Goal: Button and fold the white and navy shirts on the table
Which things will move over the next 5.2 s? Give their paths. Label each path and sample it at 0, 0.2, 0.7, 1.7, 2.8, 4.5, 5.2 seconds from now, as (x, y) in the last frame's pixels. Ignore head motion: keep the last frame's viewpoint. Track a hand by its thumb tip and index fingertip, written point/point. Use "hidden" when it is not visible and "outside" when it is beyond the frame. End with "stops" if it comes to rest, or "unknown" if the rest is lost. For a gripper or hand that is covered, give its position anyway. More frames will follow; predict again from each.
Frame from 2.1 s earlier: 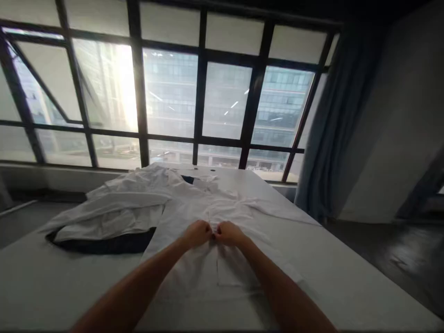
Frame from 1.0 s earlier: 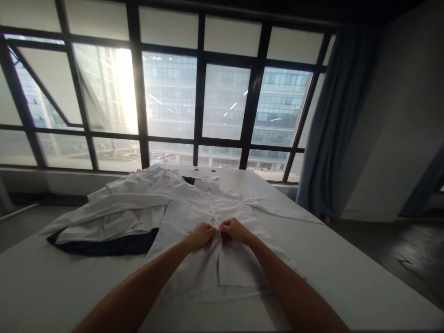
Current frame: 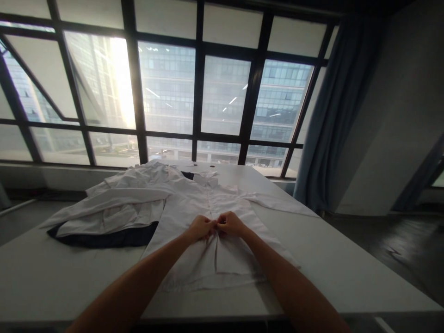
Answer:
left hand: (217, 220)/(212, 232) (215, 222)/(210, 233) (213, 222)/(211, 230) (213, 263)/(219, 227) (212, 254)/(216, 225) (155, 184)/(158, 193) (135, 180)/(133, 179)
right hand: (214, 225)/(217, 228) (214, 226)/(216, 229) (217, 224)/(220, 228) (216, 250)/(228, 246) (221, 240)/(220, 217) (234, 213)/(236, 209) (235, 215)/(236, 210)

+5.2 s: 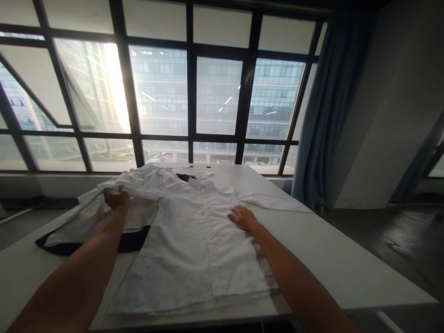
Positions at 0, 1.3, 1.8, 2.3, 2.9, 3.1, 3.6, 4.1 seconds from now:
white button-up shirt: (203, 227) (204, 228) (202, 231) (202, 234) (198, 229) (197, 226) (192, 224) (191, 223)
left hand: (125, 185)/(124, 184) (169, 214)/(181, 211) (172, 205)/(179, 201) (177, 204)/(174, 204) (171, 200)/(166, 206) (168, 200)/(164, 208) (161, 197)/(157, 207) (161, 200)/(156, 209)
right hand: (229, 215)/(231, 210) (226, 216)/(221, 198) (216, 204)/(211, 198) (227, 220)/(233, 226) (186, 194)/(192, 197) (185, 188)/(187, 189) (180, 182)/(179, 181) unknown

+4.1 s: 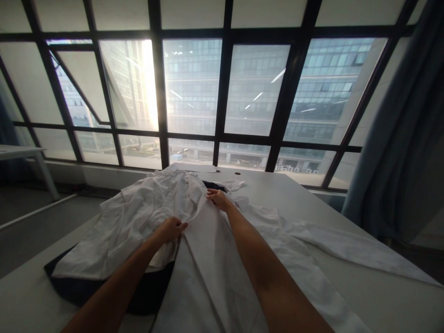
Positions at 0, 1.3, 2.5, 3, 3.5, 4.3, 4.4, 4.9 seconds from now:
white button-up shirt: (221, 254) (235, 296) (254, 297) (254, 283) (247, 280) (246, 277) (246, 277) outside
left hand: (187, 223)/(180, 235) (186, 235)/(188, 230) (213, 205)/(207, 207) (206, 200)/(202, 203) (223, 212)/(214, 199) (231, 244)/(223, 227) (231, 245)/(223, 228) (209, 216)/(216, 220)

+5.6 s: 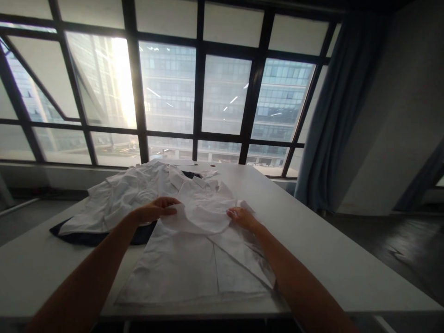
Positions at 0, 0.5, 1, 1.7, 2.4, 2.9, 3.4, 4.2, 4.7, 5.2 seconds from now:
white button-up shirt: (205, 231) (205, 232) (208, 227) (206, 215) (207, 215) (207, 215) (207, 225) (208, 229) (208, 231) (208, 227)
left hand: (178, 212)/(184, 209) (191, 232)/(190, 232) (199, 238)/(203, 226) (195, 218)/(206, 212) (201, 209)/(203, 202) (200, 210)/(202, 204) (188, 228)/(179, 230) (159, 258)/(165, 253) (183, 227)/(185, 215) (172, 211)/(164, 210)
right hand: (228, 214)/(227, 212) (241, 206)/(243, 202) (247, 201)/(250, 198) (220, 192)/(223, 189) (218, 187)/(223, 183) (229, 194)/(232, 192) (243, 201)/(242, 200) (249, 202)/(245, 202) (238, 205)/(236, 198) (224, 206)/(224, 201)

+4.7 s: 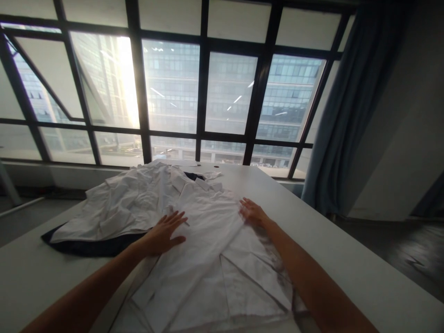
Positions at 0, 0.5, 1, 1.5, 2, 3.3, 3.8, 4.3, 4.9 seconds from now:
white button-up shirt: (212, 240) (211, 236) (215, 244) (239, 247) (237, 248) (218, 244) (214, 229) (215, 218) (215, 216)
left hand: (184, 236)/(186, 221) (173, 217)/(164, 215) (163, 248)/(153, 248) (215, 255)/(215, 255) (219, 261)/(220, 240) (208, 220)/(211, 212) (198, 196)/(198, 197) (201, 184)/(200, 186) (202, 183)/(200, 183)
right hand: (244, 210)/(242, 202) (228, 211)/(229, 205) (259, 228)/(268, 230) (271, 243)/(269, 238) (262, 230)/(254, 225) (217, 255)/(212, 228) (210, 276)/(201, 239) (210, 261)/(202, 239) (210, 262)/(202, 240)

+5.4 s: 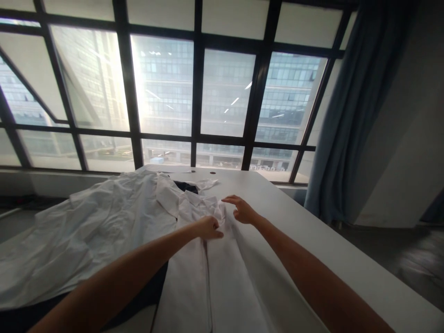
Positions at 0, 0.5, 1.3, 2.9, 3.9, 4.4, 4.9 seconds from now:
white button-up shirt: (207, 254) (202, 244) (205, 247) (212, 304) outside (199, 283) (197, 279)
left hand: (222, 235)/(215, 237) (218, 233)/(217, 232) (232, 267)/(231, 243) (179, 277)/(192, 264) (171, 247)/(176, 248) (180, 218)/(175, 223) unknown
right hand: (234, 212)/(221, 203) (222, 202)/(219, 205) (221, 201)/(221, 201) (248, 255)/(234, 240) (233, 250)/(231, 253) (223, 226)/(226, 229) (221, 226)/(225, 217)

